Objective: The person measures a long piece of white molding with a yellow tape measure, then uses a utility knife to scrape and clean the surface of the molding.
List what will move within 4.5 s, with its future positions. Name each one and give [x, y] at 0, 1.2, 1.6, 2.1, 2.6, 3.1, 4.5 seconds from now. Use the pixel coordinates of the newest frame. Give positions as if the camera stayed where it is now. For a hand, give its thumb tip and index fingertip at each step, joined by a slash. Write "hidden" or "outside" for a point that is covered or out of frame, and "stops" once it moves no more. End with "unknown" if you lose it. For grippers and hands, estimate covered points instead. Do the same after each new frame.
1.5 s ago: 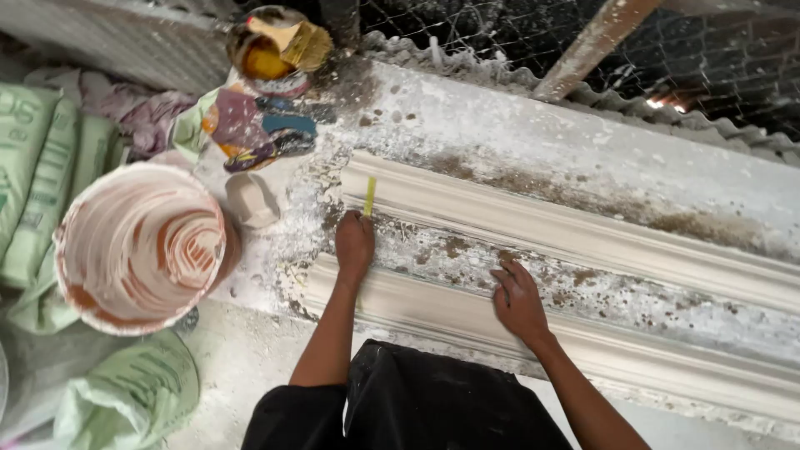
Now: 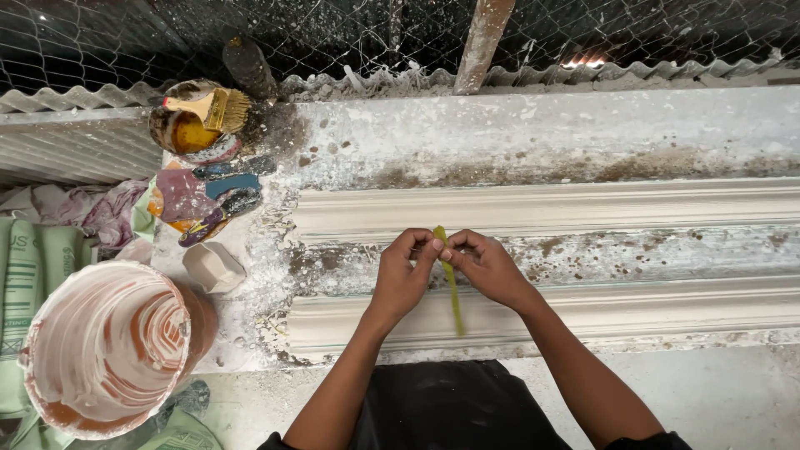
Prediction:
yellow plastic strip: [450, 275] [447, 283] [440, 263] [643, 238] [544, 269] [563, 267] [521, 273]
yellow plastic strip: hidden hidden hidden [417, 276] [401, 257] stops
left hand: [440, 244]/[437, 240] [438, 249]/[432, 245] [433, 238]/[427, 234] [378, 230]/[375, 229] [550, 247]/[538, 222] [565, 234]/[559, 230] [506, 246]/[507, 240]
right hand: [446, 254]/[443, 253] [443, 243]/[440, 241] [451, 251]/[450, 249] [687, 205]/[684, 207] [538, 223]/[530, 224] [561, 226]/[556, 217] [519, 242]/[511, 238]

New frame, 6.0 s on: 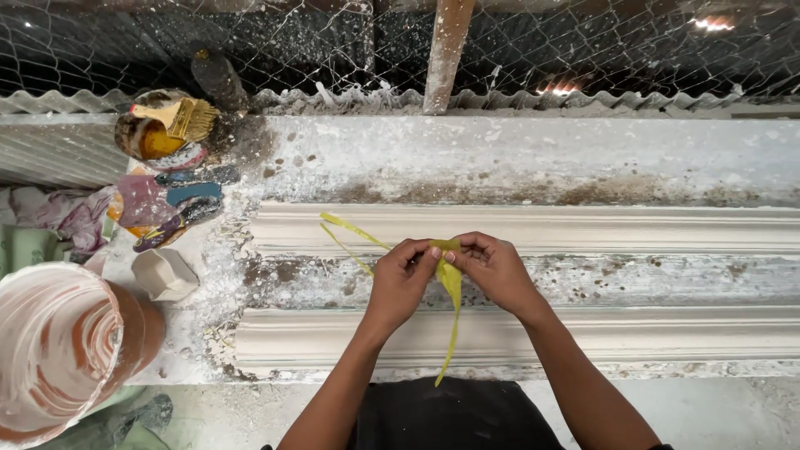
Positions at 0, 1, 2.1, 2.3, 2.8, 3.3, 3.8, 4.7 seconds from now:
yellow plastic strip: [451, 285] [608, 214] [424, 370] [411, 365] [408, 343] [464, 341] [539, 285] [538, 286]
yellow plastic strip: hidden [348, 268] hidden hidden hidden [370, 269] stops
left hand: [437, 253]/[440, 247] [312, 252]/[307, 247] [399, 395]/[418, 392] [401, 384]/[417, 371] [396, 351]/[412, 341] [418, 349]/[425, 334] [496, 293]/[505, 291] [532, 339]/[543, 336]
right hand: [450, 256]/[447, 248] [691, 206]/[682, 217] [411, 342]/[406, 357] [400, 350]/[378, 358] [395, 324]/[385, 342] [438, 322]/[438, 333] [496, 308]/[480, 282] [525, 304]/[510, 301]

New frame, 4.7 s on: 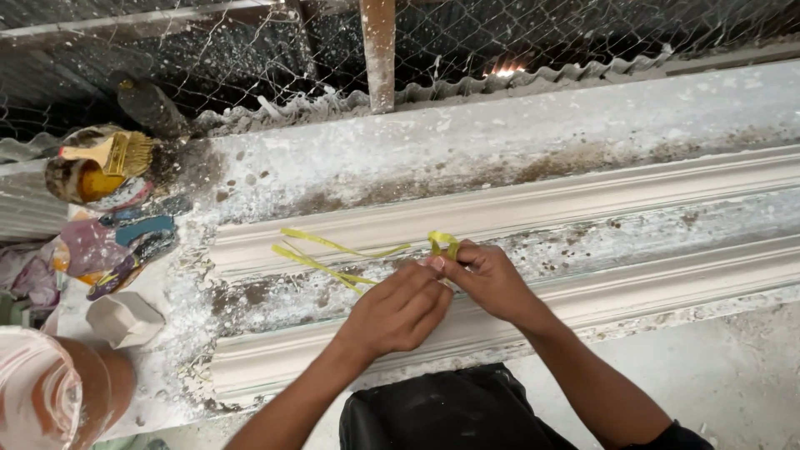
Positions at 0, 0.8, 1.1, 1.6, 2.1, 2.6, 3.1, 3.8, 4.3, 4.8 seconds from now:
yellow plastic strip: [442, 244] [415, 288] [413, 287] [415, 266] [414, 277] [405, 262] [415, 261] [423, 269] [414, 267] [394, 279]
left hand: [437, 293]/[443, 288] [407, 271]/[409, 276] [406, 268]/[412, 273] [410, 275]/[412, 266] [405, 276]/[410, 276] [404, 265]/[406, 266] [416, 271]/[410, 265] [411, 283]/[416, 292] [399, 263]/[407, 255] [378, 256]/[389, 243]
right hand: [439, 264]/[429, 264] [419, 274]/[423, 271] [413, 277]/[414, 269] [421, 265]/[425, 260] [415, 272]/[417, 264] [411, 266]/[411, 259] [422, 257]/[421, 255] [441, 272]/[445, 283] [440, 254]/[431, 257] [418, 304]/[428, 309]

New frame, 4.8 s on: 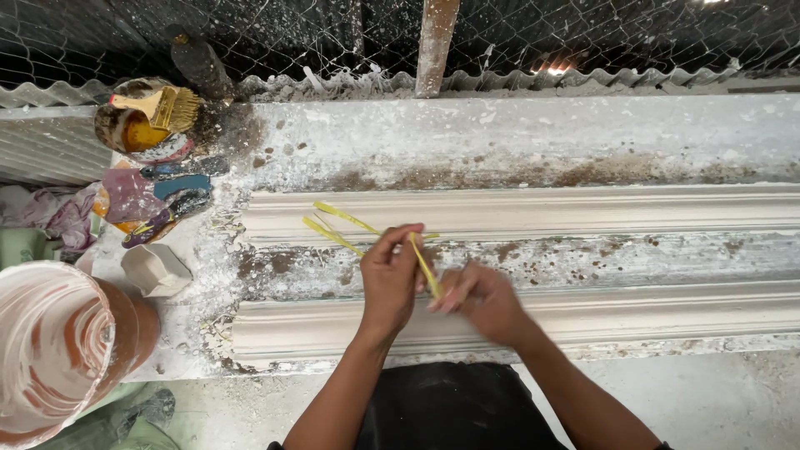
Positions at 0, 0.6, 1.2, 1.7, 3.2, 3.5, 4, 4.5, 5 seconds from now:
yellow plastic strip: [425, 267] [463, 260] [471, 269] [416, 264] hidden hidden hidden hidden [592, 230]
yellow plastic strip: [336, 239] [336, 239] [336, 239] [336, 239] [509, 234] [559, 233] [634, 249] [656, 224] [654, 195]
left hand: [412, 243]/[424, 231] [459, 285]/[449, 286] [466, 296]/[475, 300] [417, 256]/[407, 248] [484, 252]/[485, 250] [520, 241]/[519, 246] [565, 240]/[614, 212] [556, 225]/[576, 216] [574, 229]/[570, 242]
right hand: [447, 295]/[456, 302] [485, 244]/[489, 248] [489, 250]/[490, 254] [460, 265]/[457, 267] [496, 232]/[473, 239] [532, 224]/[500, 232] [561, 237]/[555, 248] [603, 229]/[576, 210] [582, 223]/[557, 219]

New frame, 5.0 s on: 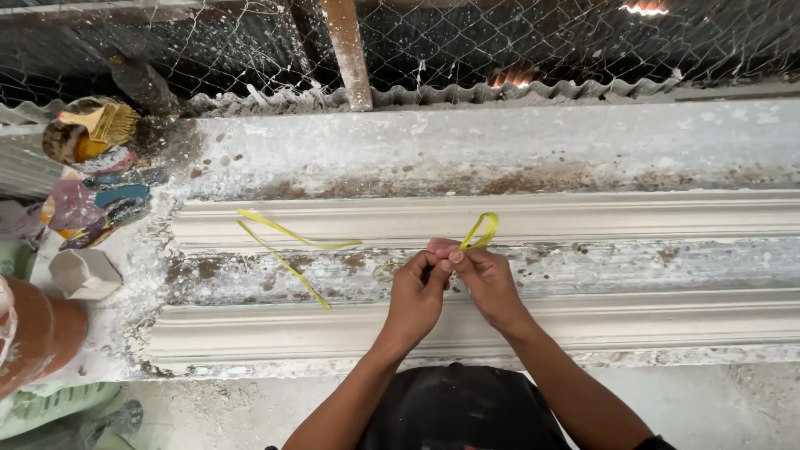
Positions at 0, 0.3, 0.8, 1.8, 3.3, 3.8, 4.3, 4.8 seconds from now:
yellow plastic strip: [478, 233] [456, 242] [433, 258] [444, 285] [434, 255] [435, 271] [460, 253] [459, 271]
left hand: [450, 260]/[452, 273] [452, 274]/[451, 273] [460, 305]/[468, 299] [437, 265]/[442, 274] [435, 261]/[439, 262] [445, 268]/[442, 267] [440, 265]/[450, 254] [419, 272]/[414, 298]
right hand: [455, 255]/[437, 250] [455, 254]/[443, 246] [462, 279]/[447, 275] [451, 278]/[453, 272] [441, 268]/[444, 257] [455, 260]/[455, 254] [455, 259]/[461, 221] [498, 267]/[495, 282]

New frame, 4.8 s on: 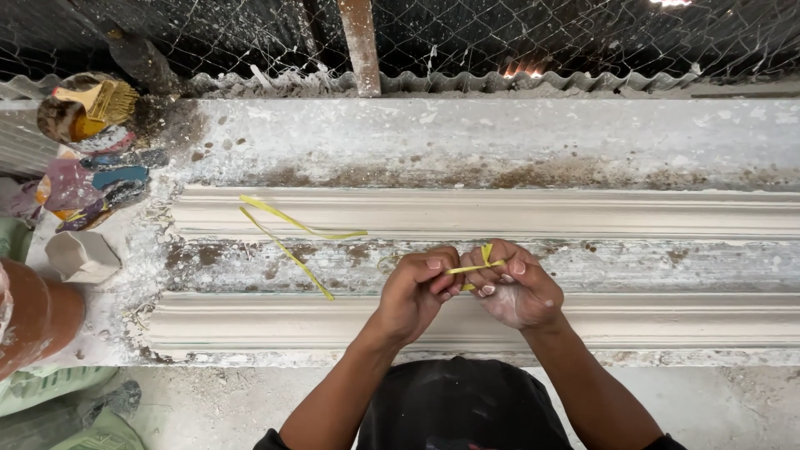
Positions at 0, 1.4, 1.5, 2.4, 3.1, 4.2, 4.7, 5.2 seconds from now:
yellow plastic strip: [301, 226] [301, 226] [301, 226] [301, 226] [301, 226] [450, 260] [448, 244] [458, 278]
yellow plastic strip: [478, 265] [470, 260] [463, 256] [428, 263] [417, 269] hidden hidden hidden
left hand: [435, 264]/[429, 290] [463, 292]/[464, 294] [456, 281]/[442, 285] [413, 243]/[405, 249] [379, 269]/[376, 265] [436, 266]/[436, 267] [447, 265]/[448, 273] [430, 254]/[429, 229]
right hand: [516, 262]/[512, 277] [492, 242]/[492, 248] [487, 248]/[490, 250] [452, 265]/[459, 264] [446, 266]/[449, 262] [467, 236]/[457, 252] [459, 240]/[434, 238] [454, 246]/[439, 255]

